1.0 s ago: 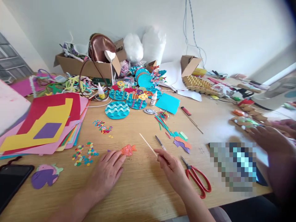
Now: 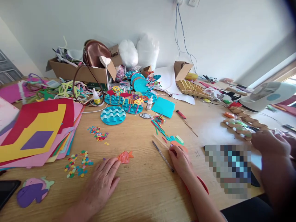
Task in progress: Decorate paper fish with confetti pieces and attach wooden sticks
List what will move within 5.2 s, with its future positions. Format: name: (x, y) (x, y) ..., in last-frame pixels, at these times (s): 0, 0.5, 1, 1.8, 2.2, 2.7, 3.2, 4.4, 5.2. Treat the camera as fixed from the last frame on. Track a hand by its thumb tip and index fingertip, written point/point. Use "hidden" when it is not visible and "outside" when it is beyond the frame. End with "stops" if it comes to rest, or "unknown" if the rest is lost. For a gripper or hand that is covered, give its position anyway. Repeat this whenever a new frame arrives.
thin wooden stick: (166, 146) (167, 147) (171, 152) stops
small green confetti piece: hidden hidden hidden hidden hidden hidden (105, 133) (122, 151) (122, 151)
left hand: (116, 174)/(120, 161) (111, 175)/(119, 165) (88, 141)/(92, 142) (99, 133)/(103, 133) (102, 136)/(106, 135) (102, 135)/(104, 136) (105, 132)/(103, 133) (119, 150)/(120, 154) (119, 151)/(119, 154)
right hand: (170, 150)/(169, 152) (170, 151)/(170, 150) (147, 161)/(146, 164) (139, 163)/(136, 167) (139, 163)/(137, 167) (139, 162)/(137, 166) (140, 162)/(139, 165) (128, 151)/(125, 155) (126, 148)/(124, 152)

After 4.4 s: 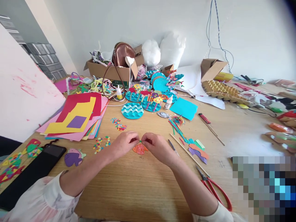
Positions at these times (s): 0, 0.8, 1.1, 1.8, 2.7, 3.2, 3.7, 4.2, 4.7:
small green confetti piece: (140, 141) (140, 141) (139, 144) (137, 147) (137, 147) hidden hidden hidden (138, 147)
left hand: (138, 140)/(138, 144) (137, 141)/(137, 144) (130, 149)/(133, 151) (131, 154)/(136, 152) (131, 155)/(137, 151) (130, 153)/(137, 150) stops

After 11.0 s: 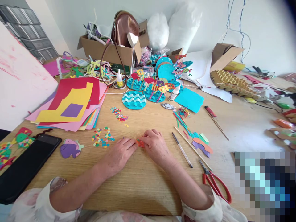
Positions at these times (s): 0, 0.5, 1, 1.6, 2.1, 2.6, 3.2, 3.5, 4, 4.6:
right hand: (144, 141)/(139, 142) (142, 141)/(138, 143) (143, 141)/(138, 144) (143, 141)/(138, 143) (151, 132)/(144, 133) (138, 120)/(132, 121) (127, 117)/(124, 118) (127, 116)/(125, 118) (126, 114)/(123, 115) (118, 116)/(117, 116)

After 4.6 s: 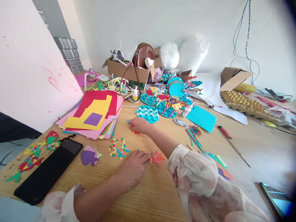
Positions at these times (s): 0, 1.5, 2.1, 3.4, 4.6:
small green confetti piece: hidden (155, 161) hidden (152, 171) (139, 141)
left hand: (147, 166)/(151, 162) (148, 165)/(152, 164) (150, 166)/(154, 169) (152, 172)/(152, 176) (133, 123)/(136, 124)
right hand: (133, 128)/(131, 127) (162, 162)/(156, 165) (158, 167)/(149, 153) (159, 176)/(158, 179) (169, 161)/(164, 162)

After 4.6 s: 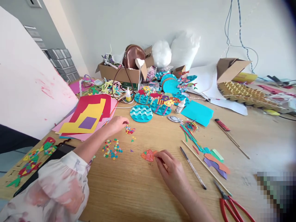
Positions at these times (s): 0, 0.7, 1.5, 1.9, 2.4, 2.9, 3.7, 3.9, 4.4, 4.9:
small red confetti piece: hidden hidden hidden (129, 126) (134, 130) (141, 135) (135, 133) (137, 133) (139, 135) (142, 147)
left hand: (125, 124)/(128, 125) (129, 132)/(132, 133) (129, 127)/(129, 128) (129, 128)/(128, 128) (133, 131)/(133, 132) (141, 134)/(140, 134) (134, 133)/(134, 133) (132, 131)/(131, 131) (133, 135)/(134, 136) (140, 149)/(142, 150)
right hand: (158, 158)/(154, 159) (159, 158)/(154, 160) (159, 158)/(154, 160) (158, 158)/(154, 160) (159, 158)/(155, 159) (146, 139)/(142, 134) (136, 134)/(133, 136) (140, 134)/(135, 135) (141, 134)/(139, 136) (144, 150)/(143, 152)

